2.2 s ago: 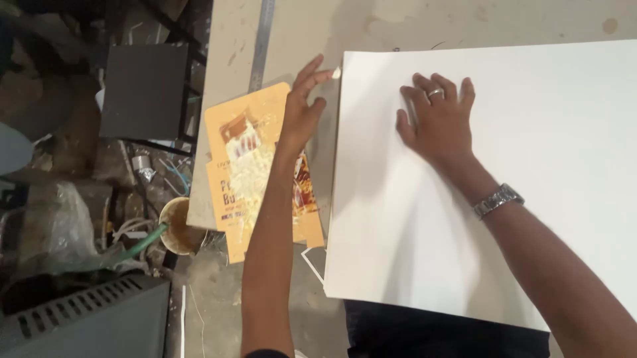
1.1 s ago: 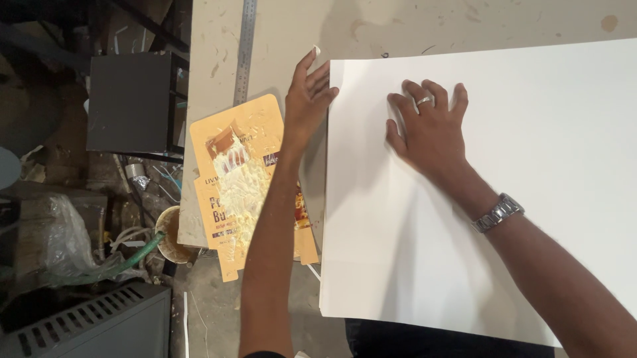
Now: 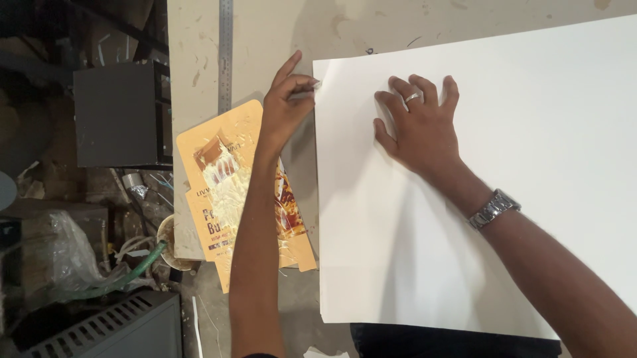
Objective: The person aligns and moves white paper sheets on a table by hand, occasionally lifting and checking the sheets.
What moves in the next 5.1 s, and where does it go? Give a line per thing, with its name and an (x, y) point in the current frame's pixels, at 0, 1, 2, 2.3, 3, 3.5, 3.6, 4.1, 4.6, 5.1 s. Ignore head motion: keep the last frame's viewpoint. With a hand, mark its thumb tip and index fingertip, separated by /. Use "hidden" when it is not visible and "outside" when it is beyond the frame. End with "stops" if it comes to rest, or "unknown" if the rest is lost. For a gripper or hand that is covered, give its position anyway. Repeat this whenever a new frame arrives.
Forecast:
large white paper sheet with AMBER print: (478, 185) (469, 173) (451, 166) stops
left hand: (311, 97)/(314, 81) (305, 155)/(317, 145) (321, 317)/(335, 317) (327, 309)/(318, 307) (318, 316)/(331, 311) (233, 224)/(215, 200) (235, 217)/(222, 194) (220, 199)/(204, 178) (198, 212)/(192, 204) (244, 195)/(244, 168)
right hand: (379, 121)/(383, 96) (380, 115)/(387, 91) (396, 116)/(406, 108) (395, 116)/(406, 116) unknown

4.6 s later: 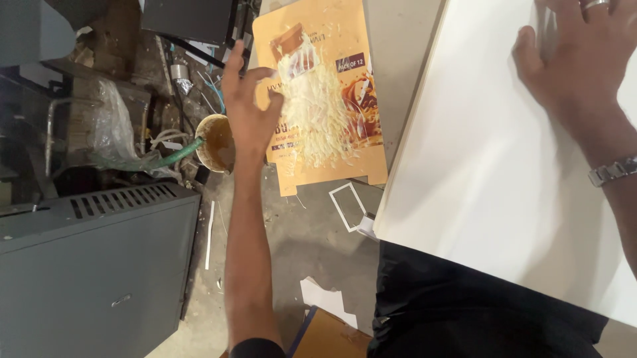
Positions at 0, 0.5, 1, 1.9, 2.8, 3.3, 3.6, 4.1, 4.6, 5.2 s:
large white paper sheet with AMBER print: (520, 144) (520, 144) (552, 161) (527, 150) stops
left hand: (275, 92)/(273, 82) (346, 74)/(363, 39) outside (396, 137)/(412, 128) (362, 220)/(377, 218) (369, 192)/(393, 166) (394, 139)/(412, 124) (392, 124)/(408, 116) outside (430, 39)/(430, 38)
right hand: (545, 50)/(551, 18) (523, 47)/(538, 24) (510, 49)/(528, 26) (524, 55)/(538, 32) (532, 52)/(536, 66) (524, 50)/(531, 59) unknown

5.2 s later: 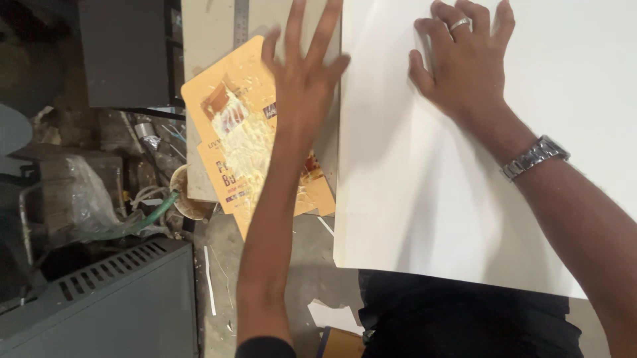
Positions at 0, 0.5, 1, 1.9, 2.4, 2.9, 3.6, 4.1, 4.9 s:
large white paper sheet with AMBER print: (490, 137) (490, 137) (498, 139) (586, 92) (543, 38) outside outside outside outside
left hand: (335, 70)/(335, 69) (389, 272)/(362, 226) (406, 301)/(412, 252) (346, 265)/(282, 264) (349, 250)/(305, 238) (352, 239)/(313, 226) (388, 233)/(356, 210) (389, 237)/(344, 214) (390, 236)/(350, 212)
right hand: (423, 59)/(429, 34) (424, 65)/(426, 49) (453, 282)/(447, 222) (425, 119)/(440, 80) (368, 34)/outside outside outside outside outside

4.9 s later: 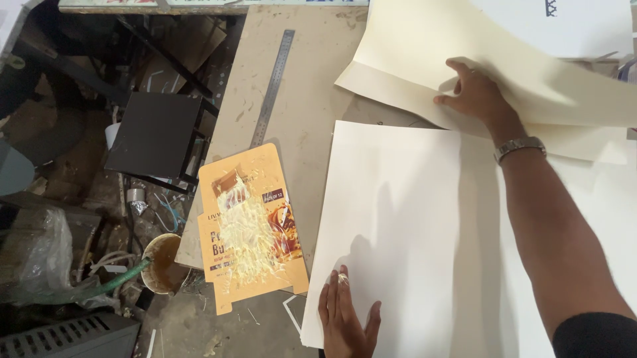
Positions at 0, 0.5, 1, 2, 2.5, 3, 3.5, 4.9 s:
orange printed cardboard smeared with glue: (252, 227) (252, 227) (252, 227) (252, 227) (252, 227) (252, 227) (253, 213) (254, 223)
large white paper sheet with AMBER print: (488, 75) (497, 65) (500, 66) hidden hidden hidden hidden hidden
left hand: (374, 305)/(341, 276) (375, 305)/(346, 280) (375, 305)/(348, 280) (377, 301)/(346, 276) (381, 302)/(352, 279) (273, 275)/(245, 256) (257, 215)/(243, 196) (240, 245)/(232, 232)
right hand: (436, 102)/(450, 63) (418, 110)/(444, 64) (424, 107)/(437, 72) (385, 169)/(385, 151) (376, 185)/(383, 161) (372, 187)/(378, 165) (380, 182)/(387, 164) (386, 178)/(393, 162)

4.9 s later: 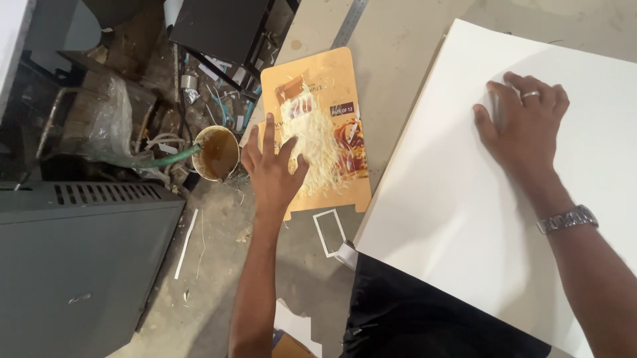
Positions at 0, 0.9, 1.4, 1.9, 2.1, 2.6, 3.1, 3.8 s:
orange printed cardboard smeared with glue: (317, 135) (313, 132) (307, 122) (306, 120) (308, 119) (309, 120) (312, 114) (311, 109)
left hand: (298, 156)/(293, 140) (311, 207)/(288, 183) (309, 205)/(273, 178) (300, 197)/(266, 175) (301, 200)/(259, 170) (268, 187)/(265, 165) (284, 112)/(279, 83) (269, 121)/(268, 107)
right hand: (481, 113)/(496, 95) (494, 115)/(505, 96) (503, 119)/(511, 102) (498, 120)/(509, 98) (497, 121)/(508, 100) (499, 124)/(507, 103) (494, 120)/(505, 101) (502, 125)/(511, 106)

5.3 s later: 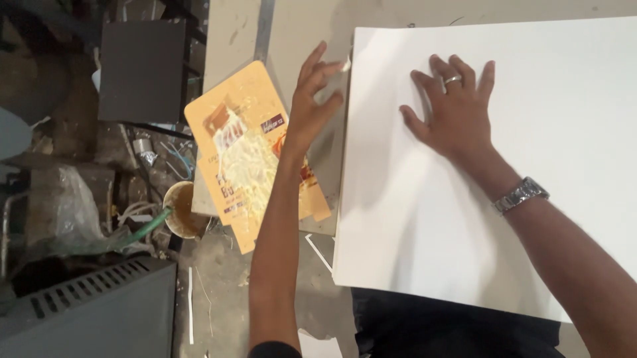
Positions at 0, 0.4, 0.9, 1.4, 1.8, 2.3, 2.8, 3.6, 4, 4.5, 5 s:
left hand: (338, 98)/(345, 67) (359, 68)/(339, 30) (352, 68)/(340, 27) (356, 56)/(354, 30) (359, 63)/(356, 44) (359, 68)/(351, 60) (362, 104)/(357, 95) (348, 60)/(358, 47) (349, 48)/(362, 21) (346, 82)/(361, 70) (344, 140)/(354, 134)
right hand: (406, 110)/(420, 74) (401, 112)/(416, 74) (403, 110)/(415, 72) (403, 111)/(416, 73) (404, 110)/(417, 71) (404, 108)/(418, 71) (406, 107)/(419, 70) (409, 107)/(424, 69) (409, 107)/(424, 69) (411, 107)/(426, 71) (417, 102)/(433, 71)

